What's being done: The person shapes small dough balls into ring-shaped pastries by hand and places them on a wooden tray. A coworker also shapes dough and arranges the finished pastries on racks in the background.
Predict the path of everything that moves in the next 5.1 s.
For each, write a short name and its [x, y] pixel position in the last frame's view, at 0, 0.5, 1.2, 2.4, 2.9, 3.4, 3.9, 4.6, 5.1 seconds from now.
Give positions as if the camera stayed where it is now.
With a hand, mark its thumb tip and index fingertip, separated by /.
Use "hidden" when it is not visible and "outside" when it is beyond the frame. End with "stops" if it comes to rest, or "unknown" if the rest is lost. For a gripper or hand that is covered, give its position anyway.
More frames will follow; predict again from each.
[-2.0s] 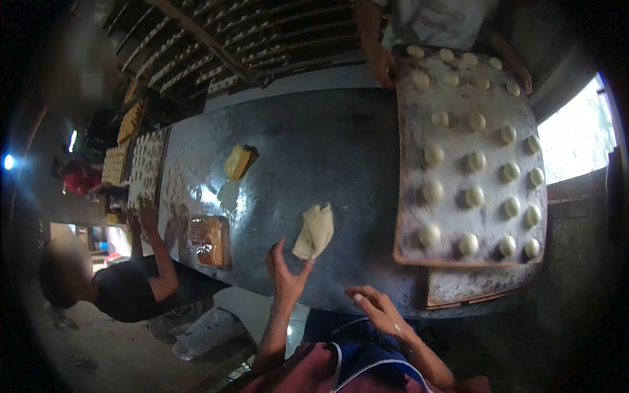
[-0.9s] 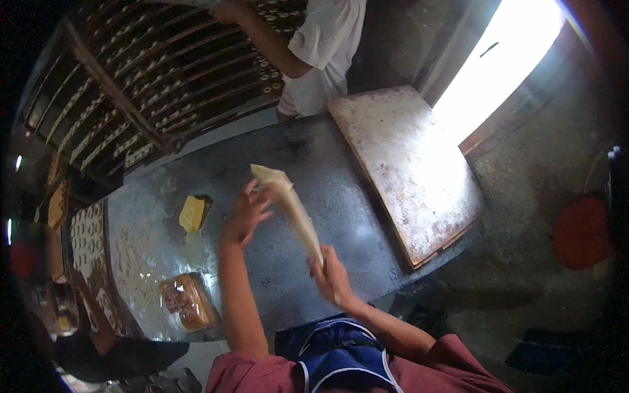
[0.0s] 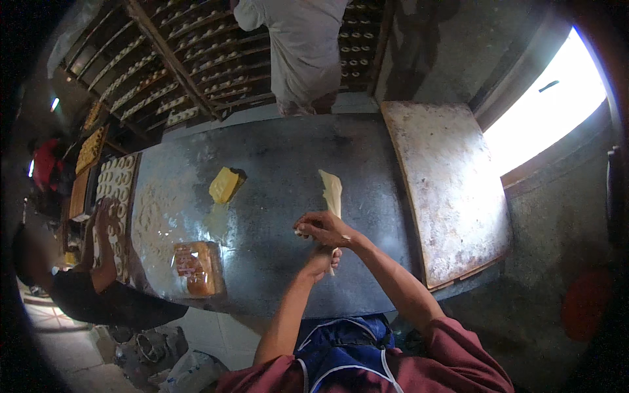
large piece of dough: [333, 201] [328, 211] [328, 211] [328, 211] [328, 211] [328, 211] [330, 208] [336, 212] [303, 205]
small dough ball: hidden [301, 287] [290, 262] [264, 271] [361, 251] [441, 229] stops
small dough ball: [300, 231] hidden hidden [385, 265] [385, 281] [444, 262] stops
left hand: [335, 240]/[338, 245] [311, 291]/[311, 286] [298, 260]/[285, 256] [278, 273]/[270, 270] [355, 266]/[370, 253] [361, 252]/[349, 228] [333, 251]/[328, 250] [341, 222]/[345, 220] [313, 214]/[319, 227]
right hand: [303, 227]/[298, 220] [321, 274]/[323, 265] [344, 267]/[360, 254] [375, 268]/[382, 262] [386, 290]/[392, 274] [417, 285]/[451, 267] [328, 229]/[322, 243] [374, 292]/[370, 286] [299, 191]/[295, 199]

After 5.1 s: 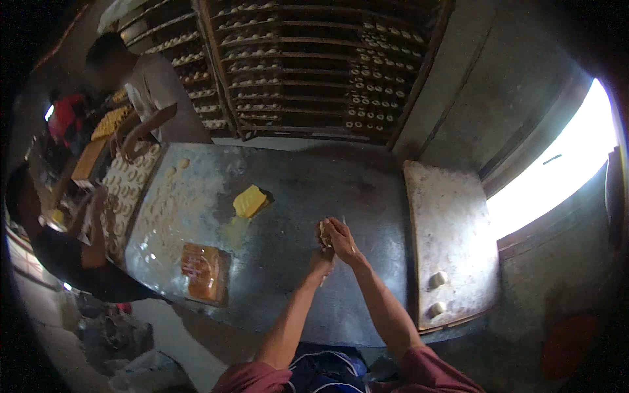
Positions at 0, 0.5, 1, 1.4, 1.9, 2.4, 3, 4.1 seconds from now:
large piece of dough: [324, 236] [337, 248] stops
small dough ball: hidden [294, 294] [295, 300] [286, 293] [302, 298] [272, 296] hidden [279, 288]
small dough ball: hidden hidden hidden [376, 313] [378, 312] [381, 312] [337, 316] hidden
left hand: [329, 247]/[331, 260] [302, 300]/[297, 295] [300, 300]/[292, 294] [295, 295]/[288, 289] [301, 290]/[294, 288] [277, 303]/[274, 289] [316, 271]/[335, 249] [284, 283]/[276, 279]
right hand: [325, 223]/[318, 229] [311, 286]/[309, 275] [349, 319]/[360, 308] [361, 315]/[373, 304] [344, 304]/[357, 295] [373, 316]/[377, 309] [333, 314]/[330, 303] [365, 301]/[375, 295]

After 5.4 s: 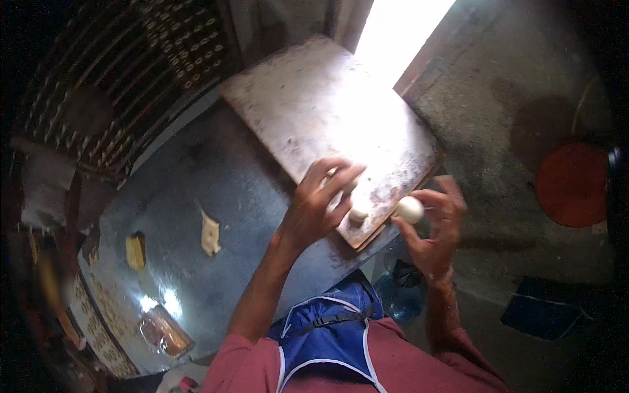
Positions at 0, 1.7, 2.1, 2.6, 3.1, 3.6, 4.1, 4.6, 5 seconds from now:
large piece of dough: [209, 234] [267, 267] [258, 251] [259, 299] [293, 261] [283, 271] [275, 287] [290, 261] [300, 245]
small dough ball: [349, 184] [369, 165] stops
small dough ball: [410, 209] [387, 197] stops
tiny dough scrap: hidden hidden hidden hidden [211, 290] [229, 289] [265, 298] [209, 256] [202, 256]
left hand: [344, 199]/[359, 171] [211, 339]/[205, 333] [210, 330]/[204, 324] [264, 305]/[255, 293] [215, 289]/[212, 285] [234, 286]/[227, 280] [275, 307]/[271, 300] [213, 257]/[211, 261] [215, 255]/[195, 249]
right hand: [395, 223]/[426, 192] [260, 272]/[259, 256] [265, 258]/[268, 247] [266, 292]/[268, 270] [293, 269]/[296, 253] [282, 272]/[282, 255] [281, 277]/[282, 256] [279, 274]/[281, 257] [295, 254]/[296, 243]

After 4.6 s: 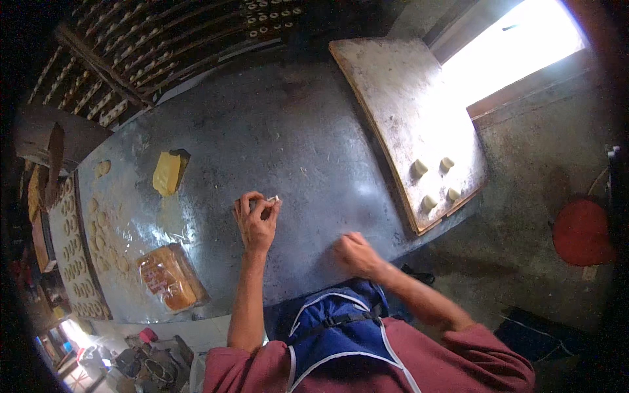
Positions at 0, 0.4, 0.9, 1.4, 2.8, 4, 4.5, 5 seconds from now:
large piece of dough: [361, 227] [365, 216] [364, 230] [378, 39] hidden hidden hidden hidden
round pastry dough piece: hidden hidden hidden hidden [118, 290] [126, 256] [114, 287] [115, 289]
left hand: [276, 202]/[271, 206] [278, 202]/[260, 188] [258, 204]/[236, 192] [249, 208]/[231, 201] [176, 373]/[174, 367] [93, 254]/[98, 248] [116, 287]/[122, 282] [114, 293]/[110, 276]
right hand: [328, 240]/[335, 223] [350, 224]/[356, 214] [350, 231]/[356, 221] [370, 53]/[394, 31] [164, 350]/[163, 342] [140, 263]/[136, 252] [121, 287]/[123, 276] [125, 275]/[128, 267]

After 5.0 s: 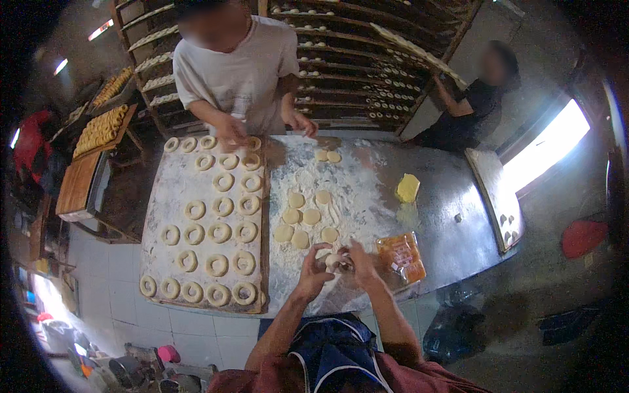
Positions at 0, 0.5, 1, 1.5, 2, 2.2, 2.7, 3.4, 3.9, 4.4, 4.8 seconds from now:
round pastry dough piece: [333, 261] [293, 263] [221, 281] [156, 261] [163, 261] stops
round pastry dough piece: [329, 235] [329, 235] [329, 235] [329, 235] [333, 238] [323, 241] [333, 249] [319, 251] [244, 261] [150, 253] [148, 260]
left hand: [333, 265]/[330, 247] [277, 260]/[280, 262] [205, 277]/[212, 280] [158, 258]/[155, 259] [178, 252]/[170, 242] [288, 255]/[283, 244] [333, 247]/[333, 240] [312, 250]/[310, 244] [233, 256]/[238, 259] [138, 253]/[142, 258] [150, 260]/[142, 259]
right hand: [345, 251]/[337, 248] [299, 246]/[294, 255] [214, 267]/[222, 278] [191, 273]/[192, 246] [335, 240]/[339, 235] [324, 246]/[330, 239] [338, 253]/[345, 224] [327, 233]/[319, 240] [241, 251]/[247, 255] [149, 258]/[152, 246] [253, 276]/[250, 260]

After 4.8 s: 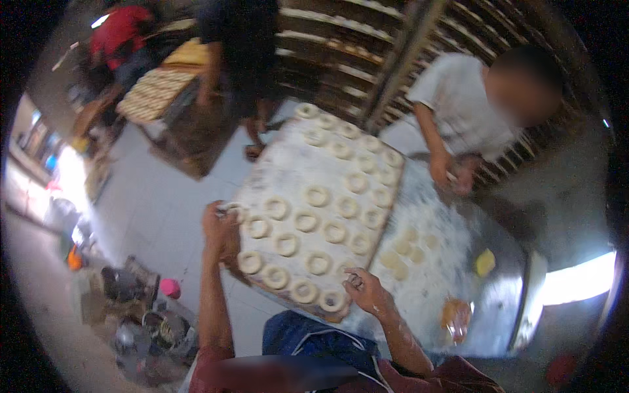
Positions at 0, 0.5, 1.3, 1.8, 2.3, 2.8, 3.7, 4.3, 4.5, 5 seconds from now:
round pastry dough piece: [400, 271] [400, 271] [409, 287] [415, 299] [389, 280] [324, 231] [301, 181] [306, 184] stops
round pastry dough piece: [390, 260] [390, 260] [390, 260] [390, 260] [390, 260] [390, 260] [390, 260] [412, 285] [423, 297] [418, 299]
left hand: [234, 212]/[223, 205] [262, 244]/[256, 228] [411, 288]/[408, 283] [413, 306]/[414, 292] [383, 266]/[381, 264] [310, 214]/[314, 225] [305, 181]/[300, 169] [412, 287]/[410, 280] [420, 298]/[421, 290] [417, 293]/[414, 290]
right hand: [347, 285]/[349, 268] [407, 283]/[411, 274] [410, 294]/[416, 277] [420, 293]/[410, 282] [396, 269]/[388, 265] [326, 231]/[324, 232] [395, 267]/[401, 260] [412, 293]/[425, 279] [420, 303]/[432, 285] [434, 285]/[417, 290]

